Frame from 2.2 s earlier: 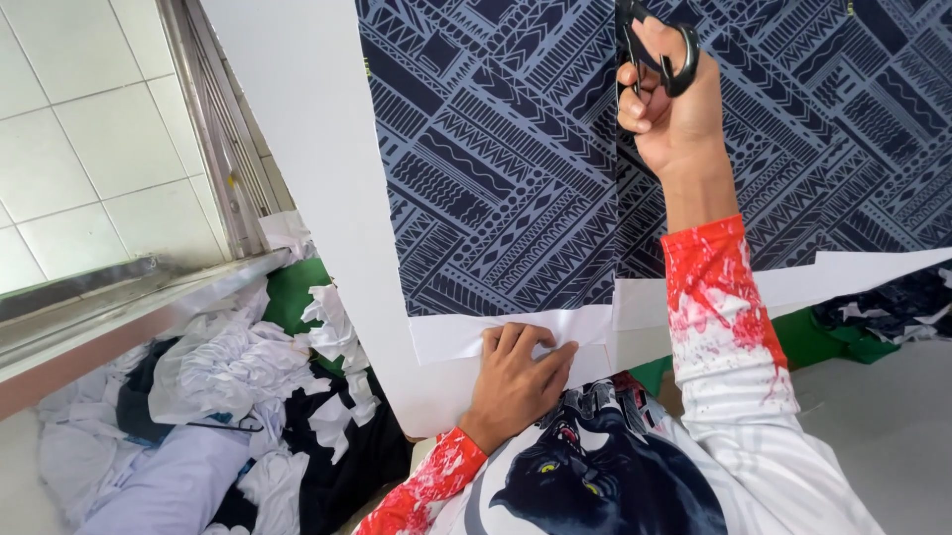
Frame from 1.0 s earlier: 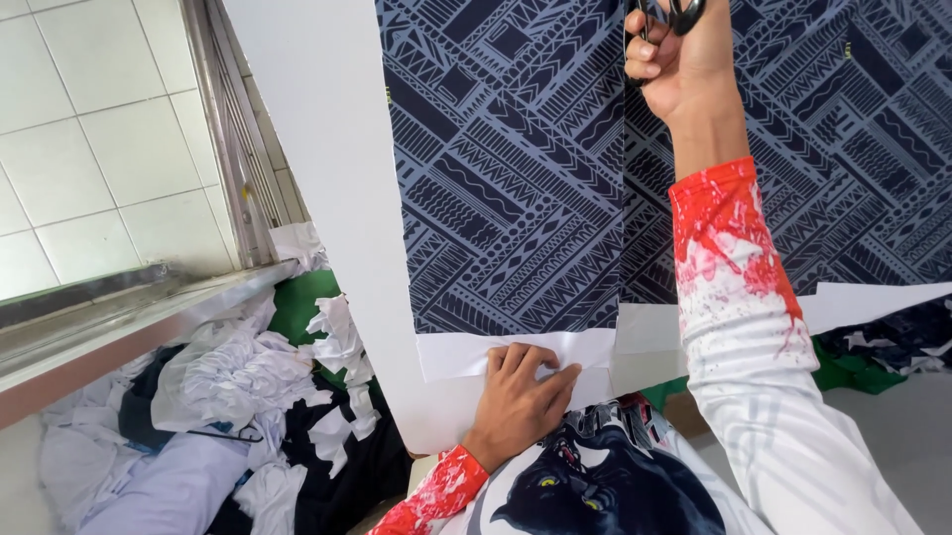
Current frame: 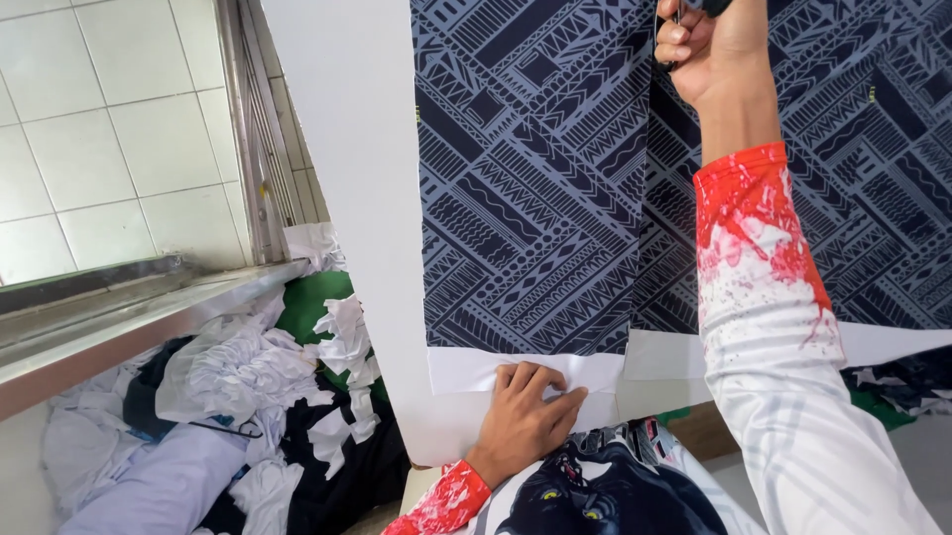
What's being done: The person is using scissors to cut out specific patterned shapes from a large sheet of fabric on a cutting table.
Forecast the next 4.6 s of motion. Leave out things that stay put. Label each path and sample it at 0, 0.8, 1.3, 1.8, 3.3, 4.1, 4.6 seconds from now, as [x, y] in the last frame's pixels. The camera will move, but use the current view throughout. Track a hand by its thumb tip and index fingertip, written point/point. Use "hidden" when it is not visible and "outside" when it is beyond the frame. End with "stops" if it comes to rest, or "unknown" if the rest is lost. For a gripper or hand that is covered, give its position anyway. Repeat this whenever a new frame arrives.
black tailor scissors: [687, 7] outside outside outside [653, 298] [631, 274] [617, 260]
narrow navy patterned fabric panel: [530, 171] [531, 160] [542, 146] [542, 152] [436, 289] [438, 285] [428, 289]
white fabric strip: hidden hidden hidden outside [518, 155] stops
left hand: [579, 400]/[584, 394] [577, 399]/[581, 398] [588, 408]/[592, 409] [507, 433]/[504, 442] [431, 345]/[359, 303] stops

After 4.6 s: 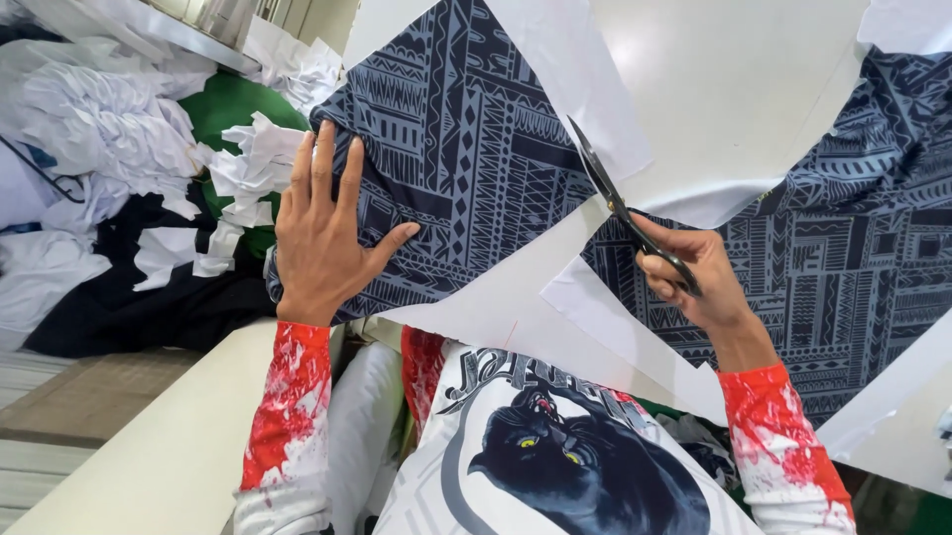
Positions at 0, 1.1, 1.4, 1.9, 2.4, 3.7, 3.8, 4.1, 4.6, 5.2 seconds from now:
black tailor scissors: [622, 210] [592, 163] [595, 146] [591, 128] [578, 109] [612, 276] [686, 320] [776, 403] [793, 456] outside
narrow navy patterned fabric panel: [439, 160] [435, 160] [435, 161] [429, 156] [430, 157] [357, 200] [474, 157] [321, 53] [552, 274] outside
white fabric strip: [573, 77] [573, 77] [573, 77] [573, 77] [573, 77] [573, 77] [573, 77] outside hidden hidden
left hand: [420, 223]/[360, 143] [418, 225]/[358, 139] [418, 225]/[358, 139] [417, 226]/[357, 138] [416, 225]/[355, 138] [445, 194]/[444, 165] [578, 207]/[603, 173] [464, 49]/outside [573, 269]/[583, 244] outside
right hand: [644, 267]/[635, 222] [613, 219]/[602, 172] [619, 199]/[606, 155] [620, 177]/[603, 134] [601, 160]/[586, 114] [597, 334]/[628, 290] [656, 370]/[699, 333] [715, 428]/[768, 415] [746, 484]/[772, 447] outside

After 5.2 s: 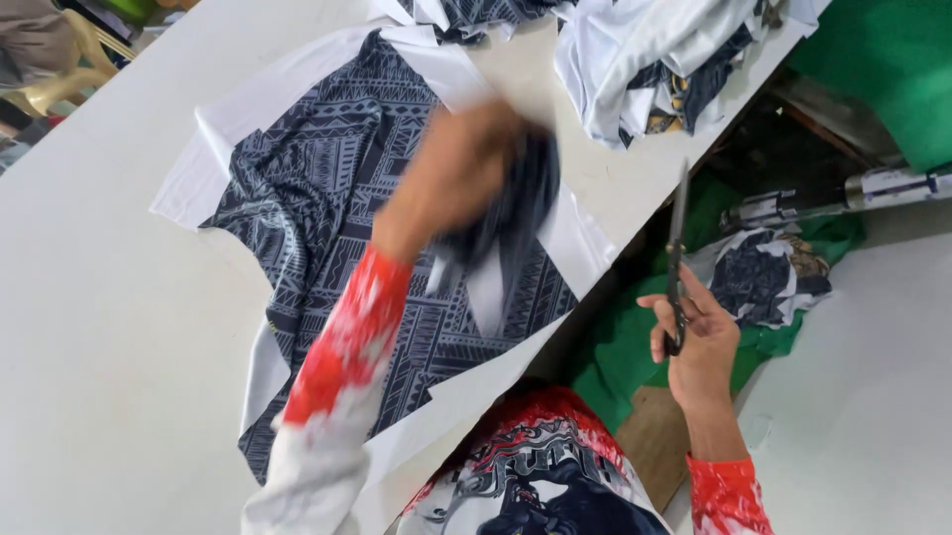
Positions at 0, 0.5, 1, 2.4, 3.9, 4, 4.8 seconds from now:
black tailor scissors: [675, 256] [632, 231] [506, 249] [543, 293] [558, 465] [568, 449] [513, 443]
large navy patterned fabric sheet with white border: [379, 245] [398, 238] [291, 310] [326, 264] [267, 332] [273, 333] [291, 349]
left hand: [504, 160]/[526, 143] [362, 235]/[324, 213] [194, 312]/[116, 317] [42, 197]/[18, 177] [310, 441]/[253, 419] [375, 442]/[354, 422] [427, 450]/[430, 433]
right hand: [654, 304]/[675, 266] [617, 283]/[639, 238] [503, 304]/[519, 255] [518, 337]/[565, 290] [576, 524]/[570, 476] [582, 504]/[578, 460] [545, 488]/[530, 446]

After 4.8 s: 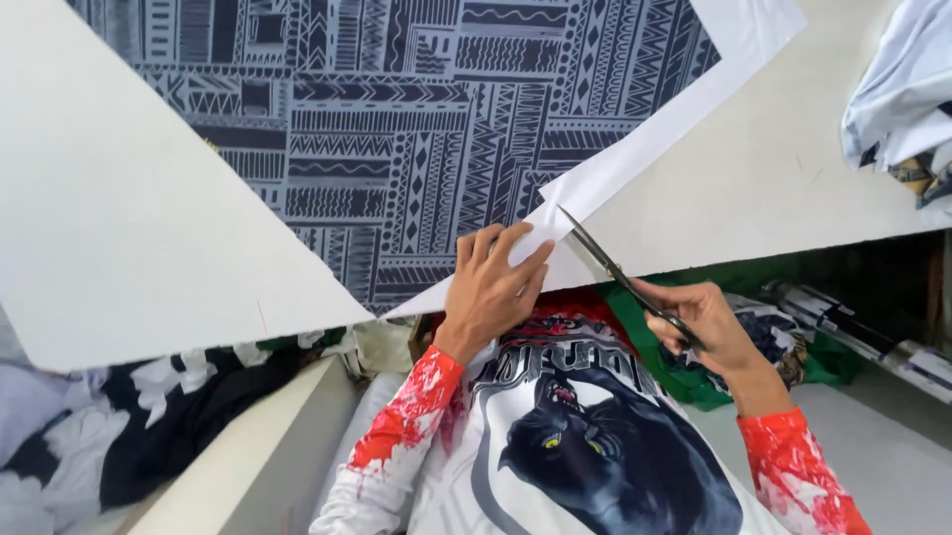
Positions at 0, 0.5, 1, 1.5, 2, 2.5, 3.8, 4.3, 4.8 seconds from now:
black tailor scissors: [622, 278] [612, 262] [596, 250] [575, 221] [556, 198] [590, 228] [552, 194] [582, 218] [572, 222]
large navy patterned fabric sheet with white border: [409, 104] [430, 124] [425, 125] [433, 127] [436, 125] [438, 113] [435, 107] [424, 101] [412, 89]
left hand: [542, 263]/[551, 245] [544, 263]/[553, 247] [542, 264]/[553, 247] [539, 265]/[549, 248] [539, 266]/[547, 247] [558, 261]/[551, 226] [562, 258]/[555, 229] [557, 266]/[545, 227] [427, 232]/[392, 198]
right hand: [651, 325]/[640, 284] [642, 315]/[632, 271] [619, 305]/[613, 260] [600, 276]/[594, 237] [581, 248]/[572, 212] [622, 275]/[605, 242] [560, 253]/[570, 199] [607, 269]/[603, 226] [604, 272]/[590, 234]

